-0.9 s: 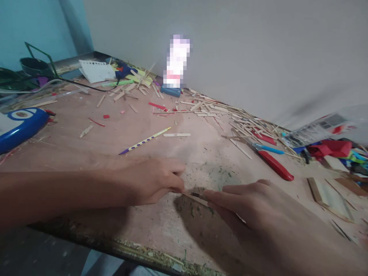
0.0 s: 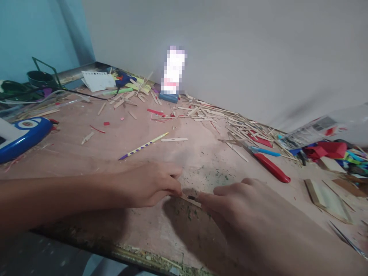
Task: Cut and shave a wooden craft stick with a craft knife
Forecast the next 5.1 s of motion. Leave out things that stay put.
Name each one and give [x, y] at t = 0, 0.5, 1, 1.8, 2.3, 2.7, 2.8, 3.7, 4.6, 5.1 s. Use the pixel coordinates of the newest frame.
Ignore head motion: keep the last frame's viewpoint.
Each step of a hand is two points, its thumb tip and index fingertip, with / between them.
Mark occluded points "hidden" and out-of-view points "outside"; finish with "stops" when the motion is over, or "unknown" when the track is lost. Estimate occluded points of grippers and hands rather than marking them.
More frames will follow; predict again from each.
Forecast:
flat wooden craft stick: [191, 202] [192, 203] [193, 202] [193, 202] [193, 201] [186, 199] [185, 199] [186, 199] [188, 199] [195, 210]
craft knife with pale handle: [197, 199] [197, 200] [212, 207] [212, 209] [219, 197] [204, 204] [205, 204] [203, 205] [209, 206] [211, 205]
left hand: [172, 186]/[178, 201] [174, 188]/[176, 202] [176, 188]/[180, 200] [176, 189]/[180, 200] [175, 189]/[179, 201] [162, 188]/[176, 201] [162, 187]/[176, 201] [167, 184]/[175, 200] [167, 185]/[173, 200] [182, 205]/[173, 210]
right hand: [219, 213]/[215, 219] [220, 206]/[220, 225] [215, 214]/[223, 226] [225, 224]/[225, 236] [216, 194]/[218, 219] [211, 206]/[203, 214] [211, 206]/[201, 208] [208, 210]/[199, 211] [214, 208]/[206, 213] [217, 205]/[207, 211]

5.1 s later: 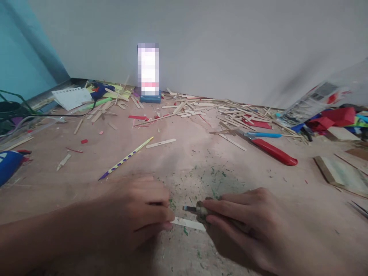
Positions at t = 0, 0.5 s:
craft knife with pale handle: [205, 212] [204, 224]
left hand: [170, 221]/[164, 227] [174, 222]/[177, 224]
right hand: [212, 212]/[202, 221] [214, 224]/[220, 245]

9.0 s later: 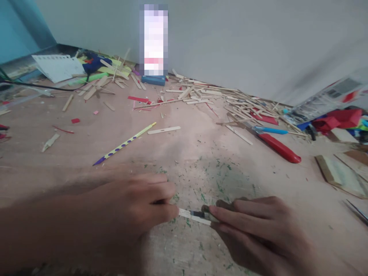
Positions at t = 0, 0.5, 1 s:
flat wooden craft stick: [194, 218] [191, 217] [187, 214]
left hand: [164, 207]/[170, 221] [165, 207]/[170, 222] [167, 222]/[168, 229]

